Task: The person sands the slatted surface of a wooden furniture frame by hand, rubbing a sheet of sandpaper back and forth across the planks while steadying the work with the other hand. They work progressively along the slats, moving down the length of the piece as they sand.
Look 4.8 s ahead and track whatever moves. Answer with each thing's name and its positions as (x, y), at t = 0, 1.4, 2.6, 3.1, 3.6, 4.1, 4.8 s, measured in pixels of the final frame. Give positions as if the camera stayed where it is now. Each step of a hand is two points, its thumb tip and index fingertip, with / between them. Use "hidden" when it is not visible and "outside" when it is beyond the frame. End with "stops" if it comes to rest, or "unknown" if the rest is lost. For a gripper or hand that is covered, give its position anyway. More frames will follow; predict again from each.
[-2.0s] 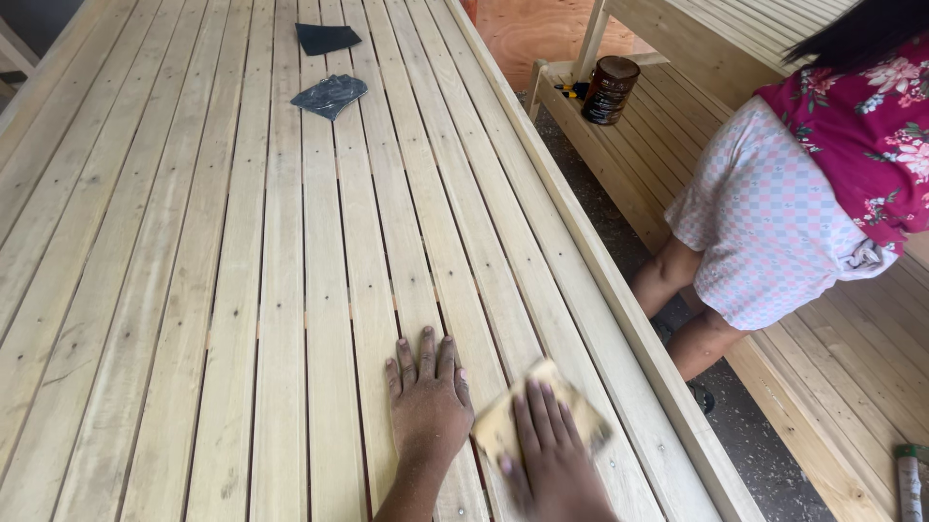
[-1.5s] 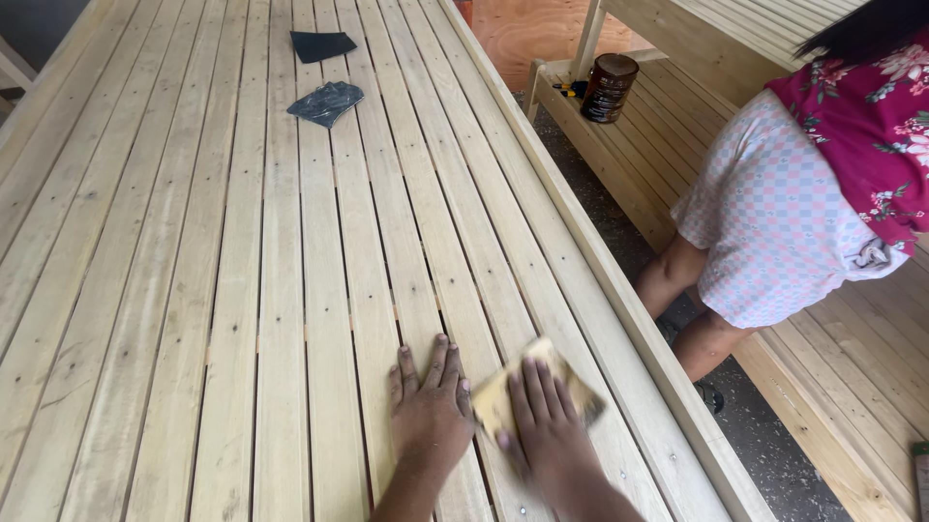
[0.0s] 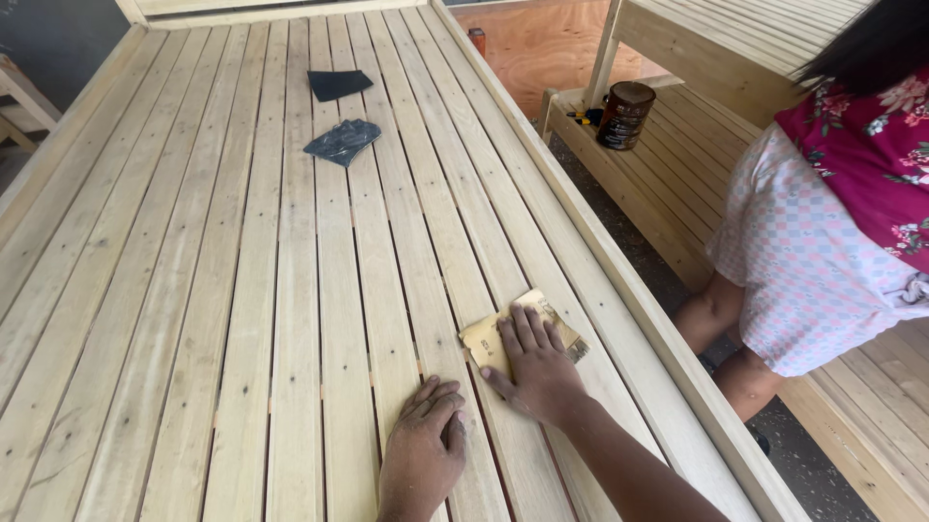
yellow-backed sandpaper sheet: (521, 342) (529, 367) (531, 345) outside (546, 417) outside outside
left hand: (453, 416)/(458, 402) (451, 409)/(453, 398) (464, 408)/(462, 395) (447, 404)/(451, 384) (448, 459)/(449, 442) (472, 472)/(473, 449) (482, 473)/(485, 466)
right hand: (483, 366)/(508, 316) (475, 417)/(515, 338) (493, 361)/(514, 317) outside (514, 434)/(525, 382) outside outside/(575, 509)

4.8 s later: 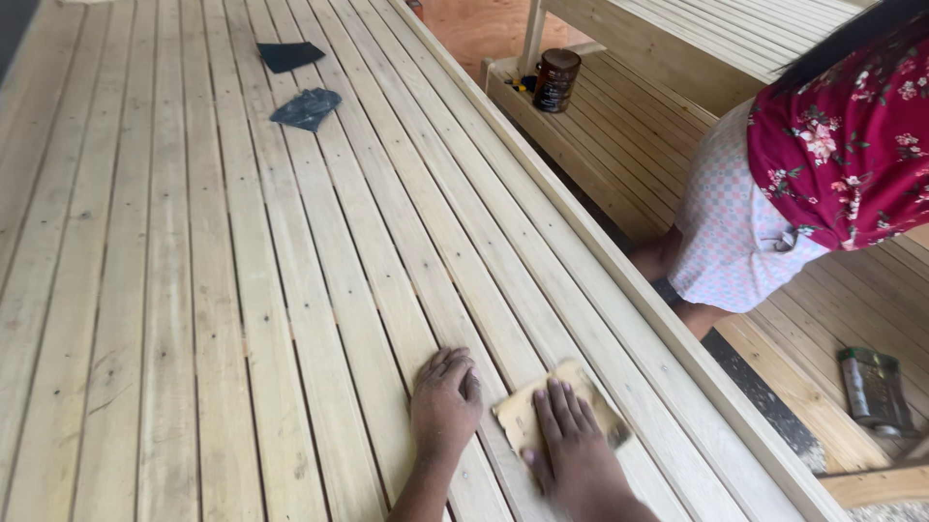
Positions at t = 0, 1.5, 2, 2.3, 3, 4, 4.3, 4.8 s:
yellow-backed sandpaper sheet: (560, 421) (503, 373) (508, 388) (538, 436) (487, 339) (477, 335) (451, 283) (451, 274)
left hand: (468, 370)/(469, 366) (443, 371)/(443, 363) (444, 369)/(445, 364) (444, 370)/(445, 361) (432, 346)/(430, 321) (419, 346)/(418, 326) stops
right hand: (526, 450)/(542, 388) (488, 387)/(474, 366) (495, 409)/(482, 382) (522, 452)/(508, 420) (473, 355)/(458, 329) (473, 349)/(454, 320) (441, 292)/(433, 271) (437, 281)/(431, 262)

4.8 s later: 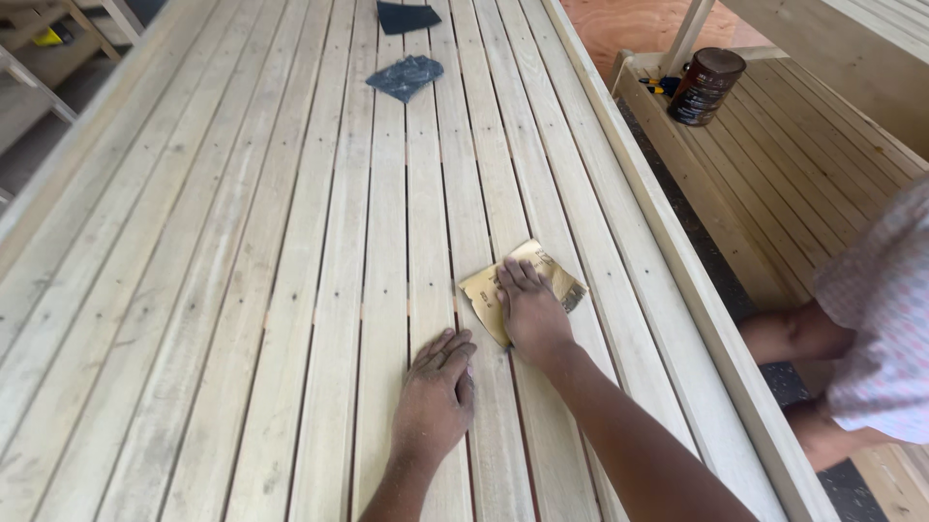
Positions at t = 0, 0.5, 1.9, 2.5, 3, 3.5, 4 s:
yellow-backed sandpaper sheet: (521, 290) (533, 312) (541, 391) (512, 461) (499, 379) (488, 324) (510, 334)
left hand: (463, 370)/(469, 346) (462, 367)/(468, 342) (553, 434)/(538, 382) (535, 502)/(511, 441) (515, 418)/(501, 370) (507, 359)/(493, 317) (534, 367)/(520, 323)
right hand: (503, 294)/(502, 270) (515, 312)/(516, 282) (595, 408)/(604, 363) (596, 402)/(602, 360) (597, 397)/(604, 355) (600, 397)/(609, 356) (592, 428)/(610, 381)

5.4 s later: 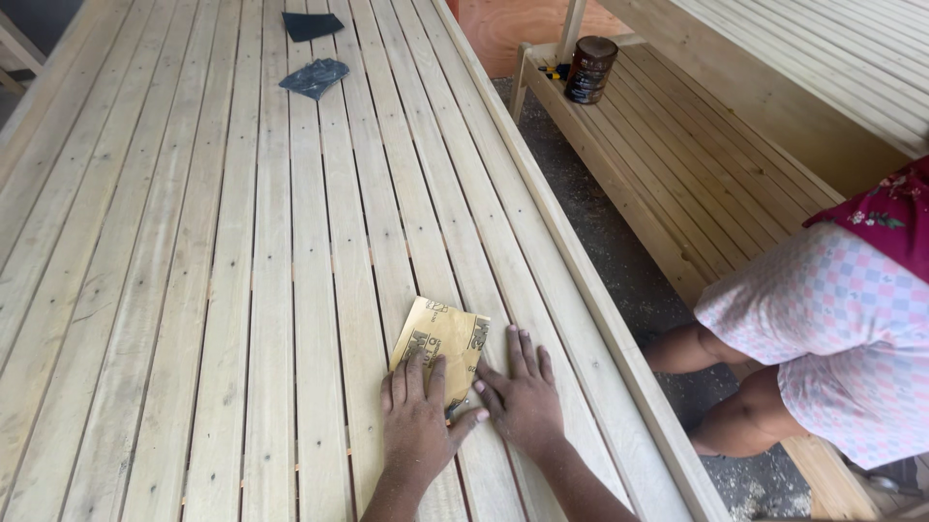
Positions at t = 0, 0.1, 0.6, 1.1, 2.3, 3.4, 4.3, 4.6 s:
yellow-backed sandpaper sheet: (440, 352) (433, 350) (405, 343) (397, 347) (361, 388) (327, 440) (325, 357) outside
left hand: (488, 406)/(440, 350) (494, 406)/(439, 337) (441, 363)/(404, 340) (429, 365)/(393, 346) (407, 388)/(360, 380) (363, 397)/(321, 396) (353, 334)/(325, 333) outside
right hand: (479, 385)/(482, 358) (477, 386)/(475, 358) (454, 415)/(446, 357) (449, 425)/(442, 365) (414, 409)/(396, 386) (357, 330)/(324, 313) (355, 309)/(323, 295) (355, 290)/(321, 278)

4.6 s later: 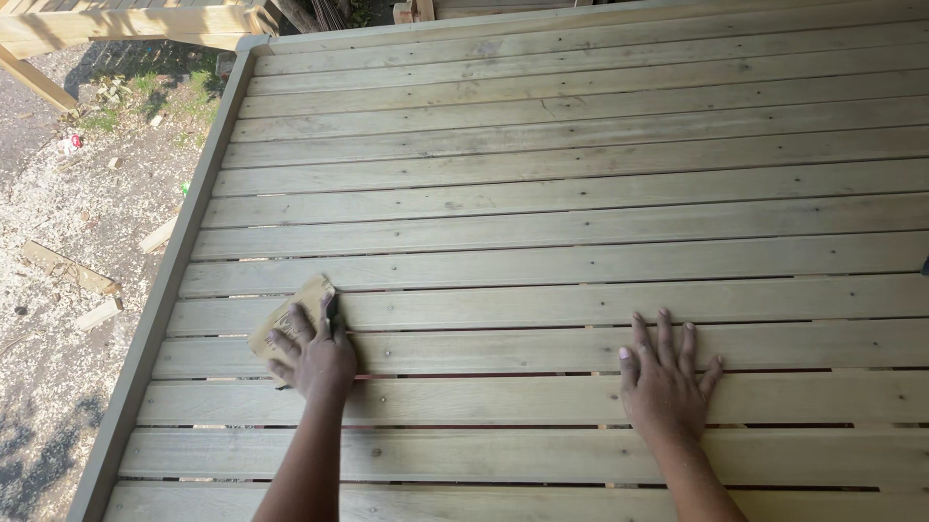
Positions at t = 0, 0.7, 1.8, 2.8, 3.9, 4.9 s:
yellow-backed sandpaper sheet: (298, 328) (354, 315) (392, 242) (517, 242) (523, 239) (482, 230)
left hand: (341, 313)/(324, 291) (393, 298)/(375, 276) (430, 234)/(420, 219) (543, 248)/(535, 216) (552, 234)/(544, 221) (524, 222)/(511, 203)
right hand: (628, 351)/(645, 314) (634, 282)/(644, 245) (643, 288)/(653, 252) (614, 251)/(628, 216) stops

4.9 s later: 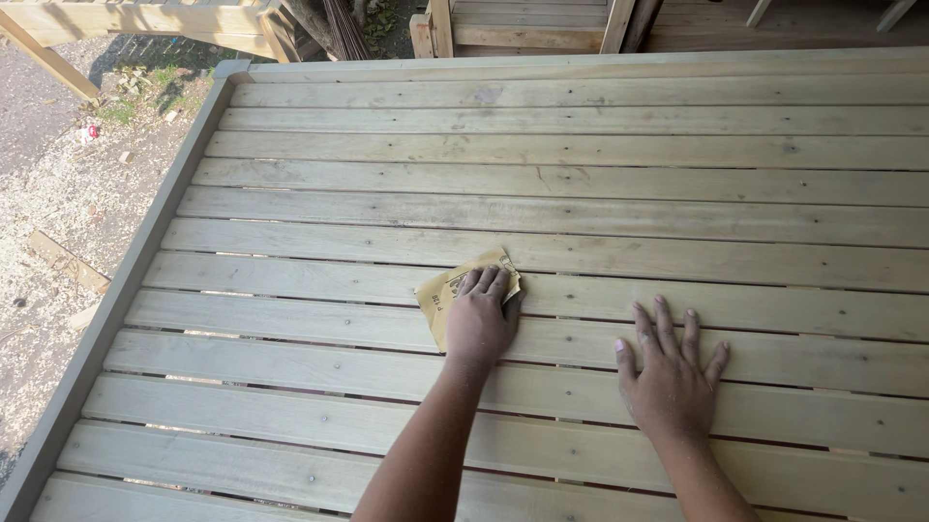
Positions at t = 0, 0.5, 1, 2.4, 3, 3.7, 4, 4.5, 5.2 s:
yellow-backed sandpaper sheet: (466, 299) (480, 304) (471, 304) (534, 307) (425, 299) (398, 314) (340, 325) (360, 311) (578, 320)
left hand: (514, 295)/(503, 269) (519, 289)/(514, 263) (515, 298)/(513, 270) (564, 316)/(563, 279) (464, 290)/(458, 261) (454, 306)/(428, 278) (382, 314)/(373, 282) (407, 301)/(393, 276) (620, 323)/(613, 285)

